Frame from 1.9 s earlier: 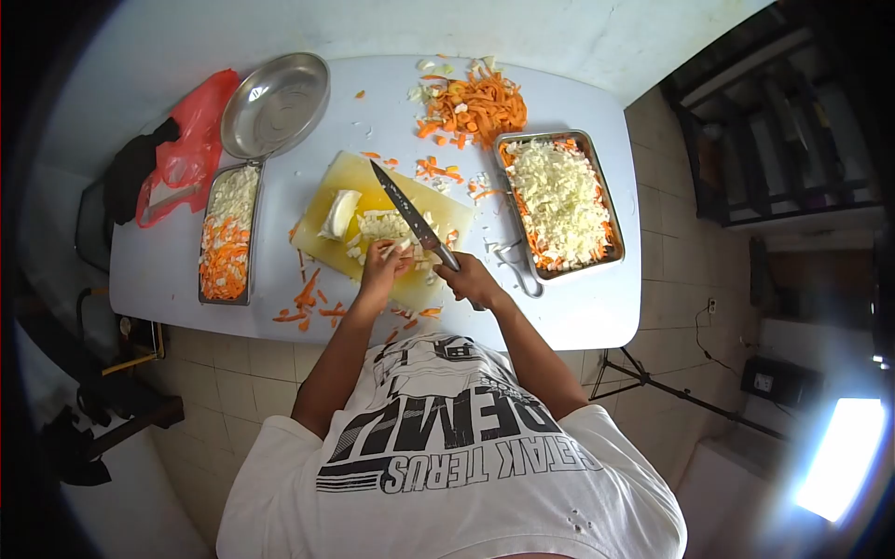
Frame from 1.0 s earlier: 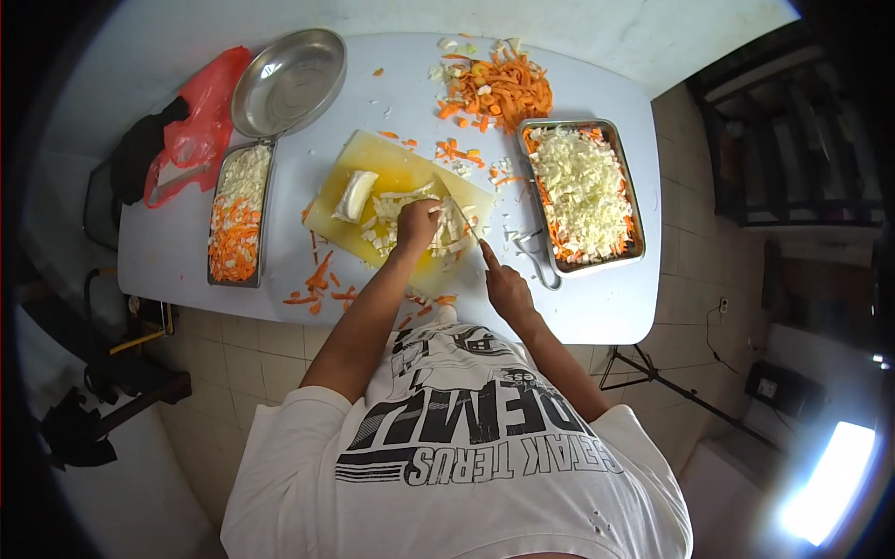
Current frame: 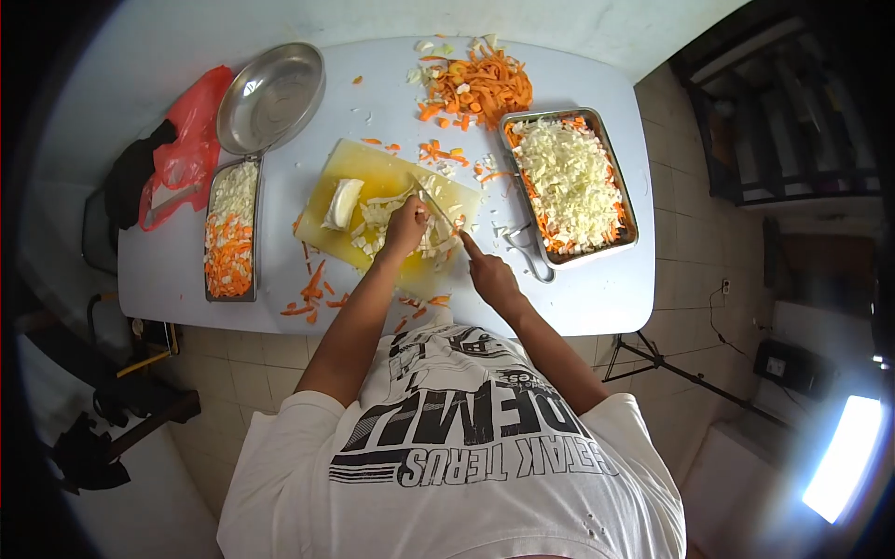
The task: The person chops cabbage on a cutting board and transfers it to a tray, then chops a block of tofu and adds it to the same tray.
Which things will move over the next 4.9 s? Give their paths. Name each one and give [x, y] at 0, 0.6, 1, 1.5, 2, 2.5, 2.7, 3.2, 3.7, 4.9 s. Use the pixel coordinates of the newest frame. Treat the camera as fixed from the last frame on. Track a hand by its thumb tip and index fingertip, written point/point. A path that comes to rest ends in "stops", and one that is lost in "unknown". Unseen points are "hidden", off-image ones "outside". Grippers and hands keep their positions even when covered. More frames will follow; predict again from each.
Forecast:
kitchen knife with grey handle: [447, 221] [452, 242] [483, 226] [491, 247] [476, 255] [469, 255] [458, 251] [489, 257] [472, 278] [443, 243]
left hand: [423, 215]/[421, 207] [403, 215]/[400, 202] [425, 220]/[414, 202] [427, 230]/[422, 226] [423, 234]/[419, 230] [408, 237]/[404, 226] [386, 251]/[371, 237] [438, 265]/[403, 230] [427, 245]/[423, 236] [424, 239]/[423, 234]
right hand: [472, 267]/[466, 232] [484, 293]/[476, 256] [509, 277]/[503, 243] [527, 289]/[515, 258] [515, 294]/[501, 265] [505, 298]/[491, 264] [488, 295]/[477, 261] [515, 305]/[511, 271] [500, 322]/[492, 288] [467, 286]/[460, 252]

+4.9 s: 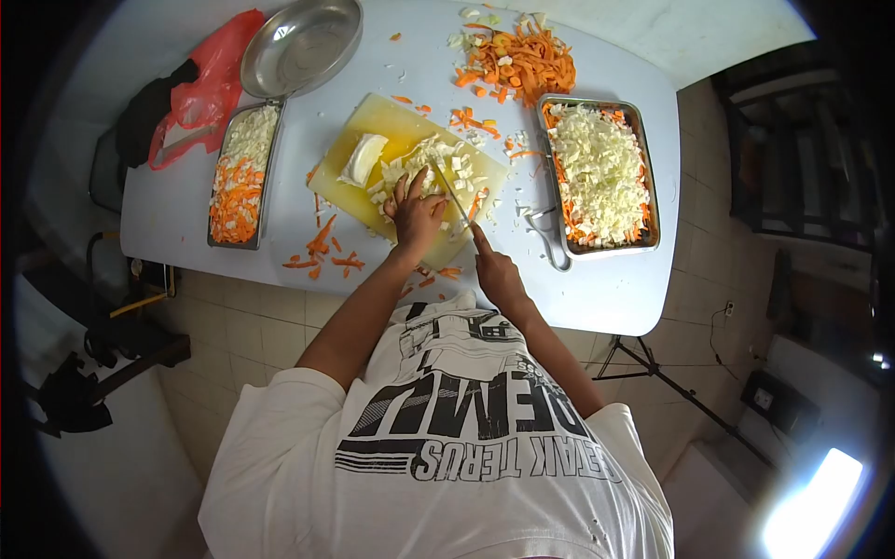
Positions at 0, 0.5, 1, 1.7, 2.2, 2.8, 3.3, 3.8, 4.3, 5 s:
kitchen knife with grey handle: [463, 214] [471, 230] [485, 223] [454, 218] [446, 214] [445, 225] [478, 223] [483, 194] [480, 190] [466, 199]
left hand: [443, 207]/[443, 201] [443, 204]/[443, 201] [420, 212]/[416, 197] [404, 220]/[390, 202] [411, 211]/[407, 192] [405, 208]/[400, 195] [406, 158]/[409, 141] [436, 164]/[435, 160] [447, 169]/[442, 156] [457, 145]/[447, 117]
right hand: [481, 262]/[479, 226] [492, 282]/[489, 245] [504, 276]/[503, 239] [473, 260]/[467, 224] [463, 258]/[459, 223] [468, 270]/[459, 234] [495, 264]/[499, 254] [502, 242]/[500, 206] [499, 241]/[497, 204] [490, 251]/[482, 215]

